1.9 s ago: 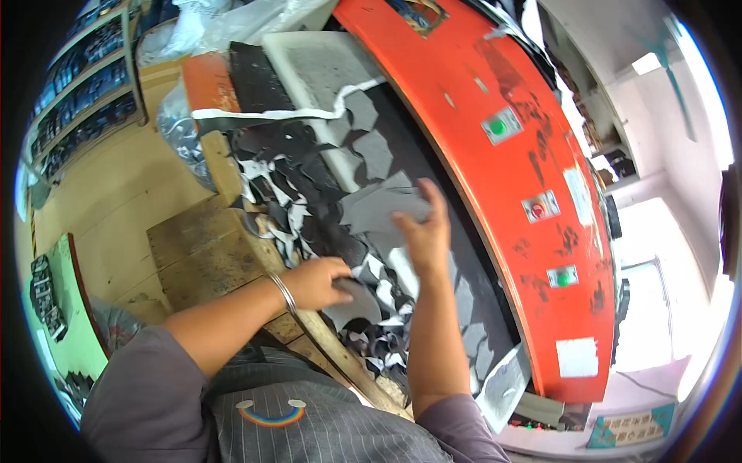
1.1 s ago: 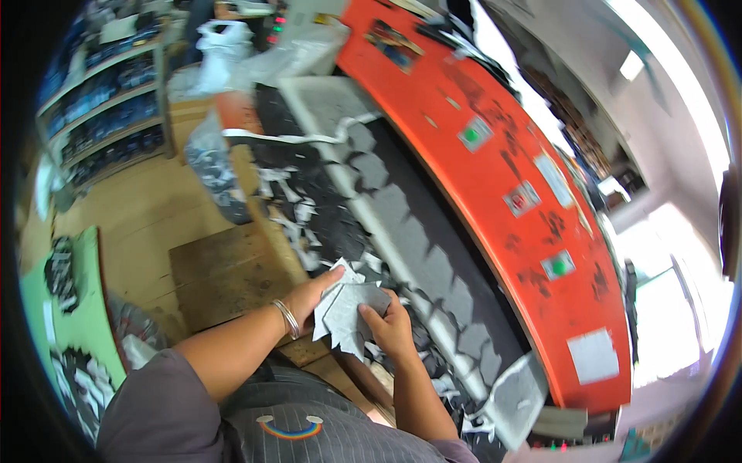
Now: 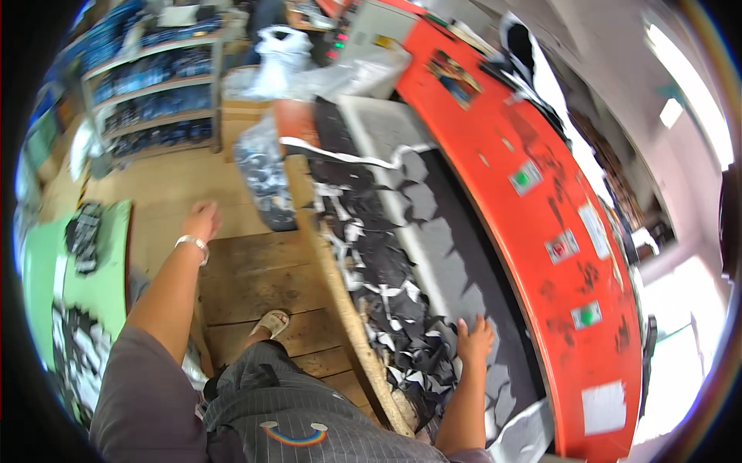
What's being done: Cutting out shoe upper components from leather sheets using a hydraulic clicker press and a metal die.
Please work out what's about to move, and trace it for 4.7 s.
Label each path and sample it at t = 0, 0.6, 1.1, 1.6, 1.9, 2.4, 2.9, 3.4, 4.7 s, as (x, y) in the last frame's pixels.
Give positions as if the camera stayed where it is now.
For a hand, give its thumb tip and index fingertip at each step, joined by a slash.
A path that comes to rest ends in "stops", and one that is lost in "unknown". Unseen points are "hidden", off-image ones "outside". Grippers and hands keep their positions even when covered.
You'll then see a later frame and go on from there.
large black leather sheet: (481, 260) (465, 239) (454, 246) (460, 247) (465, 251) (458, 268) (463, 273) (452, 262) (452, 262)
left hand: (212, 204)/(215, 202) (400, 144)/(387, 137) (389, 133)/(382, 133) (409, 132)/(394, 128) (415, 135)/(401, 127) (384, 127)/(371, 122) (381, 144)/(384, 126) (368, 273)/(378, 243) (381, 159)/(394, 147)
right hand: (455, 322)/(476, 313) (474, 345)/(484, 359) (460, 352)/(455, 365) (497, 402)/(506, 417) (507, 408)/(517, 407) (485, 428)/(498, 412) (468, 437)/(486, 436) (422, 441)/(450, 438) (416, 178)/(414, 175)

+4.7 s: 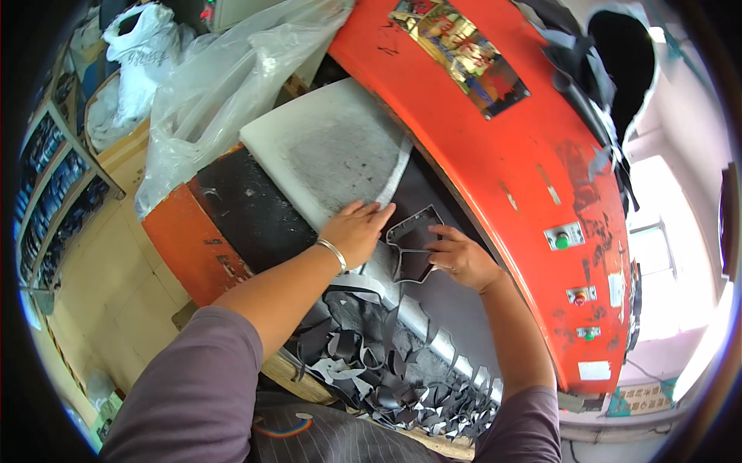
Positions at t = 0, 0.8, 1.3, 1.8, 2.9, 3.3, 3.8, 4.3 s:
metal cutting die: (414, 243) (411, 226) (408, 225) (408, 228) hidden hidden hidden (438, 212)
left hand: (376, 233)/(388, 204) (370, 231)/(384, 197) (369, 231)/(383, 198) (369, 229)/(382, 194) (463, 249)/(463, 240) (552, 271)/(534, 272) (388, 305)/(369, 299) (366, 329)/(348, 326)
right hand: (439, 266)/(435, 263) (402, 269)/(426, 246) (405, 270)/(438, 243) (405, 273)/(437, 242) (536, 341)/(548, 336) (598, 344)/(598, 349) (600, 330)/(608, 323) (491, 252)/(490, 238)

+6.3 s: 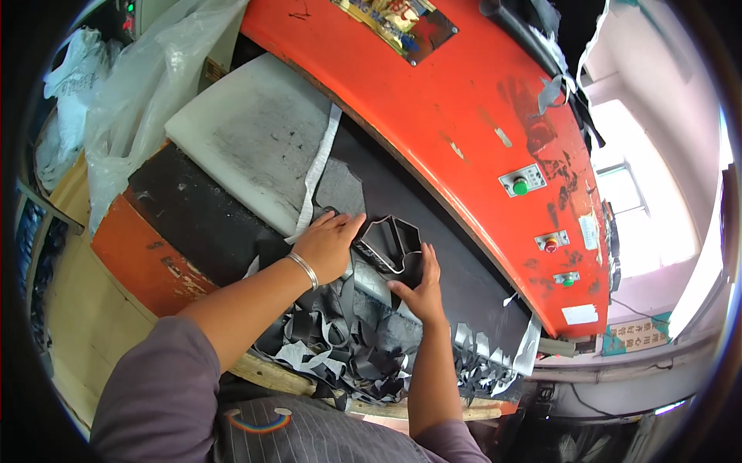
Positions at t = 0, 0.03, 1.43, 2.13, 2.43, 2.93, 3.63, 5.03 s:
left hand: (342, 246)/(359, 216) (343, 244)/(361, 215) (348, 230)/(366, 194) (348, 229)/(366, 194) (350, 227)/(371, 194) (343, 239)/(363, 207) (347, 238)/(359, 196) (349, 241)/(367, 200)
right hand: (391, 283)/(428, 246) (395, 282)/(429, 243) (409, 249)/(410, 226) (414, 250)/(419, 244) (388, 278)/(423, 257) (382, 280)/(416, 265) (388, 288)/(420, 270) (415, 247)/(413, 236)

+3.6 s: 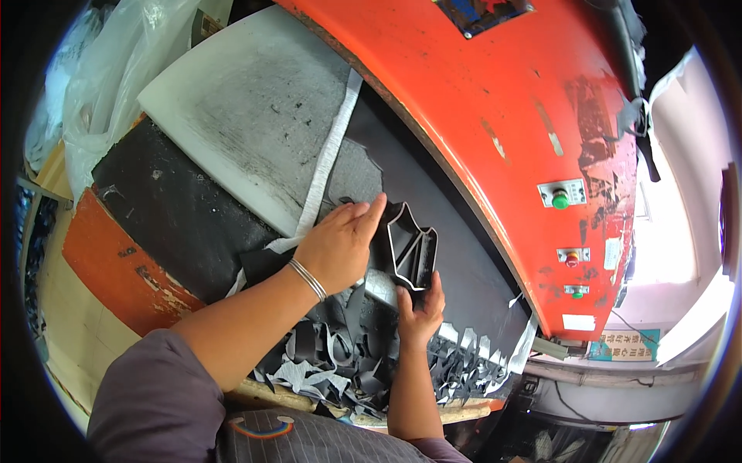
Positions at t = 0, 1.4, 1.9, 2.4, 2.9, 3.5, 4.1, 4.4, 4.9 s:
left hand: (360, 240)/(381, 193) (362, 242)/(389, 198) (361, 240)/(387, 196) (358, 237)/(382, 191) (364, 239)/(389, 195) (367, 236)/(390, 199) (357, 256)/(369, 248) (357, 256)/(371, 249) (364, 264)/(374, 255)
right hand: (398, 292)/(435, 274) (432, 249)/(431, 237) (425, 250)/(446, 219) (432, 248)/(434, 243) (413, 291)/(444, 263) (403, 288)/(439, 271) (396, 286)/(433, 264) (400, 290)/(435, 263) (408, 294)/(439, 267)

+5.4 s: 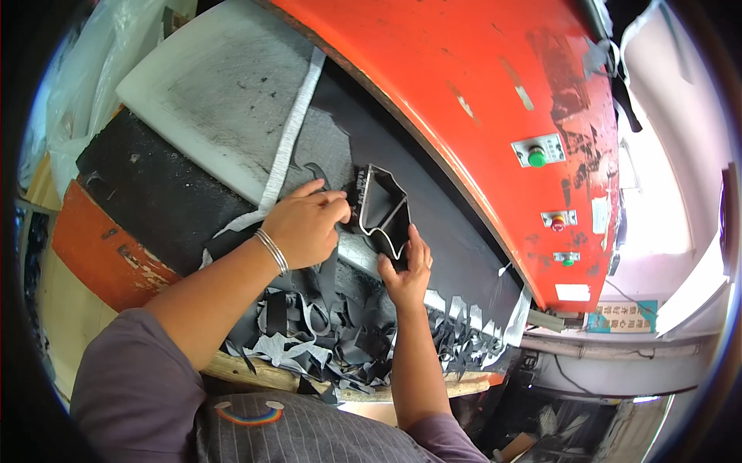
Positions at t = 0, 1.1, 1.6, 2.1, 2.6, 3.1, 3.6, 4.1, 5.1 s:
metal cutting die: (381, 210) (379, 208) (380, 210) (382, 212) (403, 201) (403, 201) (403, 201) (403, 201) (437, 324)
left hand: (330, 225)/(341, 217) (322, 219)/(333, 210) (326, 225)/(337, 215) (326, 227)/(337, 218) (342, 195)/(343, 183) (537, 214)/(517, 217) (407, 325)/(384, 325) (400, 333)/(382, 328) (352, 347)/(350, 317)
right hand: (382, 259)/(412, 229) (385, 260)/(413, 223) (378, 259)/(409, 227) (379, 260)/(410, 228) (408, 262)/(445, 234) (590, 284)/(595, 287) (434, 342)/(442, 317) (393, 356)/(401, 335) (411, 335)/(409, 293)

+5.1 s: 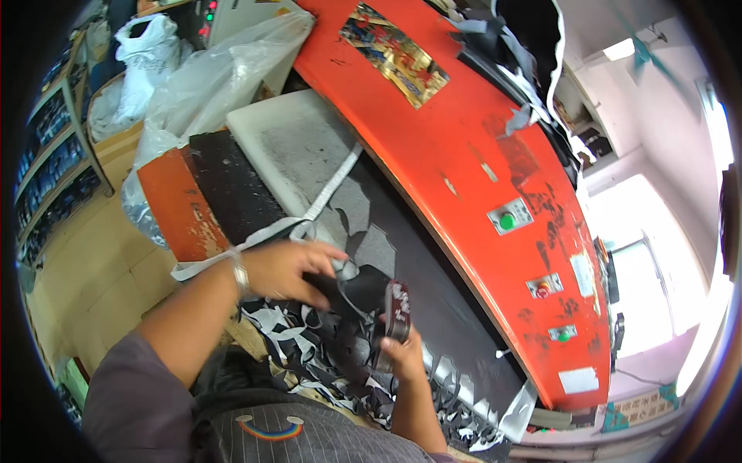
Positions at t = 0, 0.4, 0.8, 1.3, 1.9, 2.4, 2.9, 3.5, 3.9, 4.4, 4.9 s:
metal cutting die: (393, 324) (413, 322) (405, 276) (410, 279) (406, 271) (414, 265) (442, 274) (442, 274) (442, 274) (442, 274) (412, 274)
black cut leather piece: (362, 289) (364, 299) (336, 358) (327, 352) hidden hidden hidden hidden hidden hidden hidden
left hand: (315, 306)/(320, 285) (352, 298)/(360, 286) (339, 358)/(340, 342) (362, 315)/(366, 300) (366, 323)/(368, 305) (363, 320)/(363, 303) (368, 297)/(366, 287) (485, 273)/(471, 269) (352, 373)/(339, 362) (358, 366)/(344, 351) (383, 297)/(376, 274)
right hand: (373, 341)/(382, 313) (386, 349)/(408, 327) (389, 306)/(406, 280) (395, 313)/(428, 287) (394, 322)/(425, 301) (392, 320)/(423, 298) (438, 326)/(477, 313) (584, 363)/(587, 373) (364, 397)/(386, 371) (361, 382)/(374, 363) (377, 301)/(403, 276)

